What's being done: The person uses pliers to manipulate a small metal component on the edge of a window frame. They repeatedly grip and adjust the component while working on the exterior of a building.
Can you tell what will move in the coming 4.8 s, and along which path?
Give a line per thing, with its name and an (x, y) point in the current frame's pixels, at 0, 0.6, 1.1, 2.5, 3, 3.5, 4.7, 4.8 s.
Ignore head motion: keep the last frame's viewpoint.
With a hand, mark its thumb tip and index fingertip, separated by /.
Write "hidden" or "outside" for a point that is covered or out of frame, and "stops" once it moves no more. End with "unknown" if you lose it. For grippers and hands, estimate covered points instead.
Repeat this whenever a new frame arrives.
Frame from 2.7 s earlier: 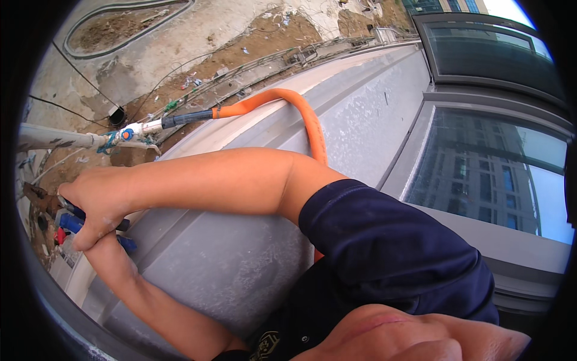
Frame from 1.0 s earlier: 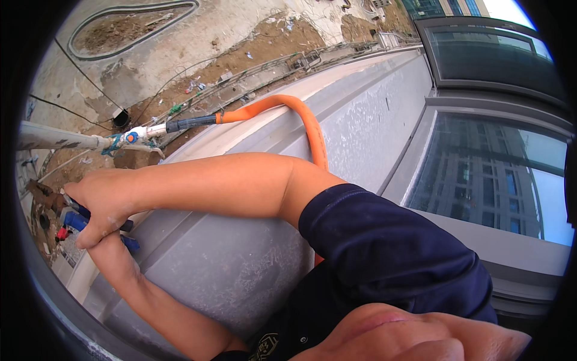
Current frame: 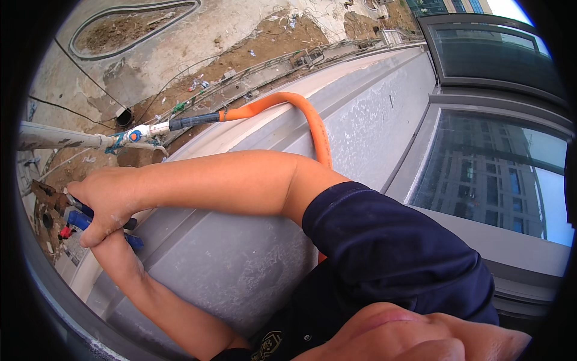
left hand: (104, 205)/(93, 197) (115, 203)/(105, 194) (111, 203)/(101, 194) (108, 206)/(96, 199) stops

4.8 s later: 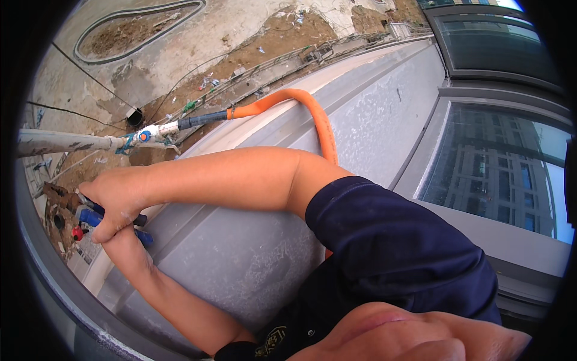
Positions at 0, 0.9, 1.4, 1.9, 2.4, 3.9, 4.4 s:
blue-handled pliers: (91, 218) (90, 219) (90, 219) (91, 220) (97, 195) hidden hidden
rusty black-handled wrench: (83, 199) (82, 202) (82, 201) (83, 201) (99, 189) (142, 206) hidden
left hand: (117, 204)/(107, 198) (115, 205)/(109, 200) (115, 204)/(107, 198) (120, 203)/(109, 195) (128, 191)/(116, 183) (124, 190)/(104, 186) (80, 247)/(82, 243)
right hand: (103, 245)/(98, 202) (102, 246)/(97, 202) (102, 244)/(97, 201) (103, 243)/(98, 200) (97, 237)/(94, 198) (90, 189)/(95, 167) (85, 164)/(86, 140)

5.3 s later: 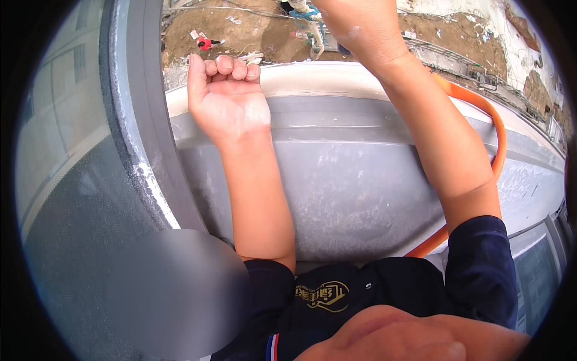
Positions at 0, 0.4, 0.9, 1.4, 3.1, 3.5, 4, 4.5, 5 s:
left hand: (189, 58)/(208, 73) (191, 59)/(207, 77) (185, 65)/(202, 82) (181, 66)/(198, 82) (187, 63)/(202, 85) (183, 64)/(201, 84) stops

